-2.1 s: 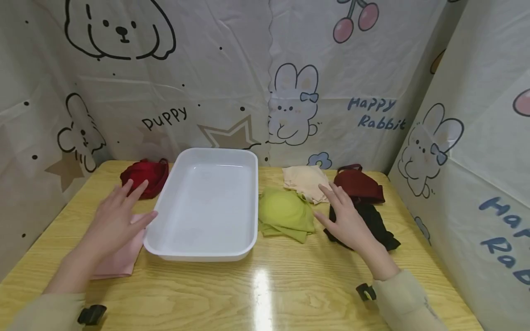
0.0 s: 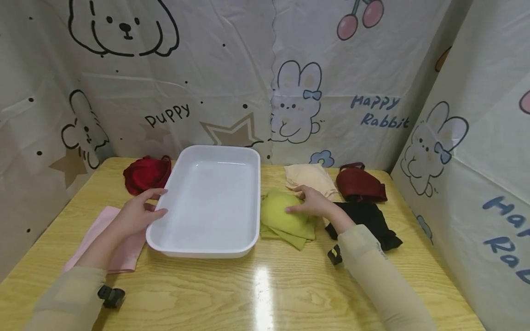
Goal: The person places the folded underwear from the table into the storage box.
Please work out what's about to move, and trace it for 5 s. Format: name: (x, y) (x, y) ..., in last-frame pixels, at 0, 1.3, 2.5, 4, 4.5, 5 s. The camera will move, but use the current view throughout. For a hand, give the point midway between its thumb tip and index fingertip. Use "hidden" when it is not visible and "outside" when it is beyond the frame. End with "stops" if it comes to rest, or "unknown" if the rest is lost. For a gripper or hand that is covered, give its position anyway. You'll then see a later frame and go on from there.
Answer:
lime green folded underwear set: (286, 215) (284, 218) (289, 211) (286, 177) (264, 176) (236, 186)
right hand: (289, 199) (290, 205) (296, 194) (297, 159) (277, 158) (253, 167)

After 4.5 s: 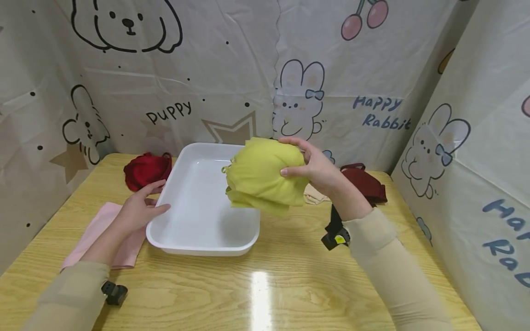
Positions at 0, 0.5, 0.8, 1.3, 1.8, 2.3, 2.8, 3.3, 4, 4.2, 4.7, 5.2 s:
lime green folded underwear set: (266, 175) (238, 184) (227, 189) (214, 207) (210, 215) (207, 220) (204, 221) stops
right hand: (279, 157) (255, 166) (243, 172) (227, 189) (218, 200) (214, 207) (215, 210) (218, 212) (219, 207) (220, 203) (228, 193) (249, 183)

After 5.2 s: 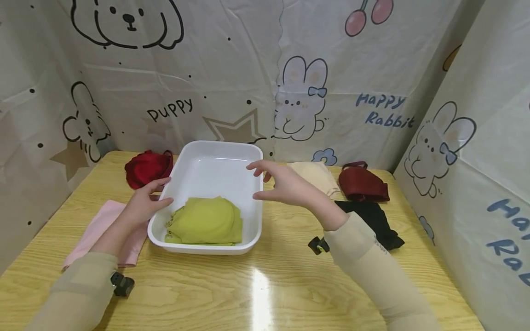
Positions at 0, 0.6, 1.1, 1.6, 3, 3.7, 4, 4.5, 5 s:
black folded underwear set: (370, 222) (370, 222) (370, 222) (370, 222) (370, 222) (360, 224) (359, 227) stops
right hand: (251, 182) (279, 173) (313, 169) (341, 172) (359, 202) (358, 207) (358, 209) (353, 212) (353, 210)

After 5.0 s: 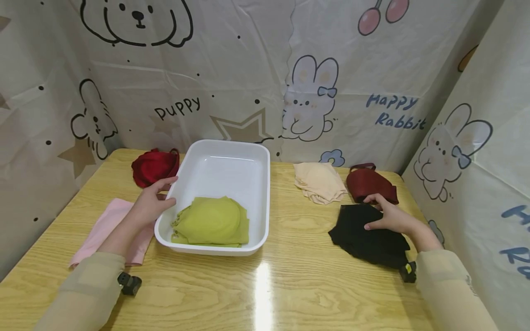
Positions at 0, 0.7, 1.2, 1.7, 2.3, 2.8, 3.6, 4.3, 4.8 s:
black folded underwear set: (369, 235) (366, 230) (360, 225) (357, 215) (349, 199) (341, 184) (318, 157) (292, 141) (268, 143)
right hand: (361, 213) (360, 211) (359, 205) (357, 195) (353, 179) (347, 164) (327, 136) (304, 123) (281, 127)

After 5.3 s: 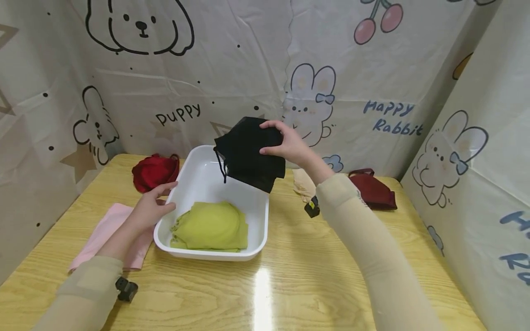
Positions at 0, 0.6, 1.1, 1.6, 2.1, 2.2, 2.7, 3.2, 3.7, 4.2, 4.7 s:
black folded underwear set: (252, 153) (238, 158) (232, 169) (231, 177) (230, 182) (230, 183) stops
right hand: (260, 140) (246, 147) (239, 157) (236, 165) (234, 171) (234, 172) (234, 173) (233, 180) (233, 182) (231, 178) (232, 171)

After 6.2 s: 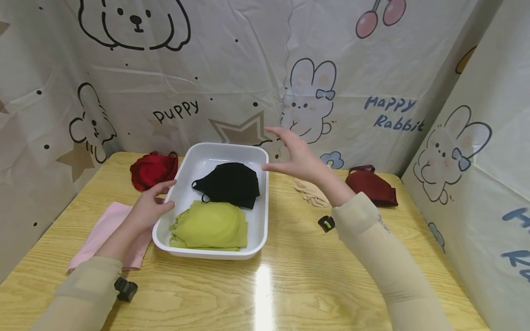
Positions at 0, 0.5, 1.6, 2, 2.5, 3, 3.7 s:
right hand: (264, 148) (292, 141) (334, 142) (338, 150) (334, 161) (330, 170) (325, 171)

